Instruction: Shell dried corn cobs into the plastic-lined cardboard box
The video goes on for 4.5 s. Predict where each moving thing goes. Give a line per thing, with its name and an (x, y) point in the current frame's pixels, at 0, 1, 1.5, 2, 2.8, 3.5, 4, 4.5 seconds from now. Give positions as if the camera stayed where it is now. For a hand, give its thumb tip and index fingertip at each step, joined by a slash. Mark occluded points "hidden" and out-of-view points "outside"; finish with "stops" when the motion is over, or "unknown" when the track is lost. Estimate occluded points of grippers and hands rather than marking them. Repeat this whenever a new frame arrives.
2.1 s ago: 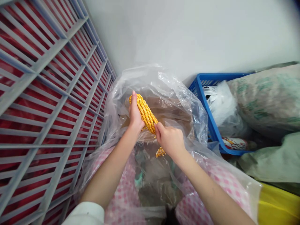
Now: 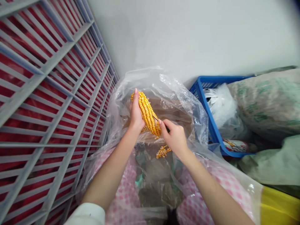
dried yellow corn cob: (147, 114) (152, 122) (150, 116) (154, 121) (157, 130) (155, 122) (157, 127) (158, 132)
green-handled screwdriver: (160, 122) (160, 126) (170, 122) (162, 122) (166, 122) (166, 120) (165, 123) (167, 120)
left hand: (135, 91)/(143, 97) (145, 96)/(153, 104) (142, 92)/(149, 97) (149, 97)/(153, 102) (156, 100)/(166, 112) (153, 98)/(156, 104) (157, 104)/(157, 110) (159, 101)/(166, 114)
right hand: (160, 123)/(162, 132) (160, 126)/(163, 132) (167, 120)/(171, 130) (161, 122)/(163, 130) (167, 124)/(167, 127) (164, 118)/(168, 129) (164, 122)/(166, 131) (167, 122)/(169, 126)

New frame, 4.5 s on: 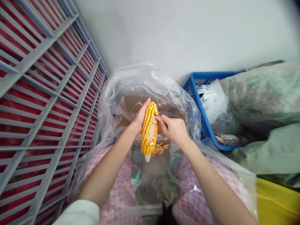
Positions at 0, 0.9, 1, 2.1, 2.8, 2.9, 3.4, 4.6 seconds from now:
dried yellow corn cob: (150, 129) (147, 119) (148, 120) (137, 111) (133, 109) (133, 109) (135, 110) (133, 108)
green-handled screwdriver: (159, 117) (156, 112) (155, 112) (155, 122) (151, 124) (150, 124) (150, 123) (151, 126)
left hand: (149, 98)/(157, 112) (141, 93)/(149, 101) (145, 95)/(149, 102) (120, 88)/(131, 93) (113, 90)/(122, 94) (113, 92)/(123, 96) (116, 92)/(128, 96) (114, 90)/(124, 95)
right hand: (159, 119)/(161, 124) (156, 112)/(158, 123) (155, 113)/(158, 124) (152, 120)/(159, 130) (151, 126)/(155, 132) (150, 127)/(154, 132) (150, 124)/(154, 129) (151, 127)/(155, 132)

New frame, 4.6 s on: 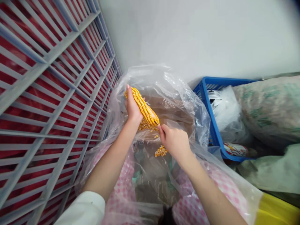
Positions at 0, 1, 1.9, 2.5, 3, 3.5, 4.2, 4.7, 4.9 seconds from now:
green-handled screwdriver: (160, 127) (165, 125) (165, 127) (162, 123) (170, 123) (164, 127) (169, 121) (165, 124) (166, 124)
left hand: (127, 87)/(136, 93) (119, 86)/(129, 90) (128, 85)/(137, 91) (124, 89)/(134, 93) (122, 88)/(132, 92) (125, 86)/(138, 92) (118, 92)/(130, 95) (122, 88)/(132, 93) (120, 89)/(131, 91)
right hand: (160, 128)/(163, 134) (163, 125)/(167, 134) (164, 126)/(167, 137) (161, 121)/(163, 133) (170, 122)/(176, 135) (165, 127)/(173, 138) (170, 120)/(177, 134) (165, 124)/(175, 136) (167, 124)/(177, 136)

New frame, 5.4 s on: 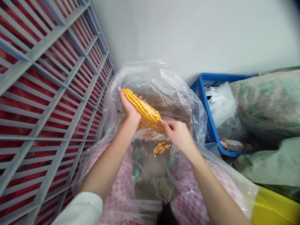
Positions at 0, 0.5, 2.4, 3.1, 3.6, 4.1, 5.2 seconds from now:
dried yellow corn cob: (142, 107) (140, 106) (141, 100) (140, 103) (138, 102) (133, 100) (137, 105)
green-handled screwdriver: (164, 123) (163, 122) (168, 112) (163, 119) (166, 119) (166, 111) (160, 122)
left hand: (118, 90)/(131, 93) (117, 90)/(128, 92) (132, 87)/(136, 87) (114, 85)/(133, 86) (105, 84)/(129, 85) (98, 83)/(120, 86) (107, 86)/(126, 89)
right hand: (162, 122)/(168, 134) (163, 121)/(172, 134) (168, 112)/(167, 120) (155, 121)/(155, 113) (158, 119)/(156, 114) (165, 116)/(158, 113) (162, 122)/(167, 133)

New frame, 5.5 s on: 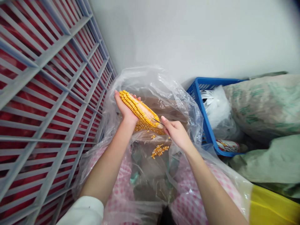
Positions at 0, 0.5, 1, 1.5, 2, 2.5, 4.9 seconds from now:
left hand: (114, 91)/(128, 96) (106, 89)/(124, 93) unknown
right hand: (162, 118)/(169, 135) (165, 119)/(176, 131) (162, 121)/(169, 135) (167, 118)/(176, 132) (163, 120)/(171, 133) (163, 117)/(170, 131) (167, 119)/(177, 132)

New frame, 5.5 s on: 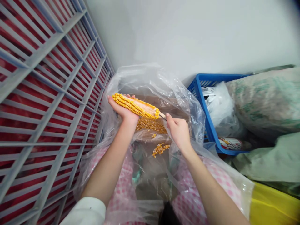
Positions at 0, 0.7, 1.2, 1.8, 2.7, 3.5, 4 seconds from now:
green-handled screwdriver: (164, 117) (169, 113) (167, 117) (168, 127) (168, 124) (165, 116) (165, 117)
left hand: (108, 99)/(122, 99) (110, 99)/(124, 98) (114, 97)/(128, 98) (114, 98)/(128, 98) (113, 100)/(126, 99) (113, 98)/(128, 99) (111, 96)/(126, 96)
right hand: (167, 115)/(172, 130) (162, 114)/(162, 116) (160, 115)/(165, 119) (161, 115)/(166, 120) (163, 113)/(165, 115) (158, 117)/(164, 116) (159, 117)/(164, 115)

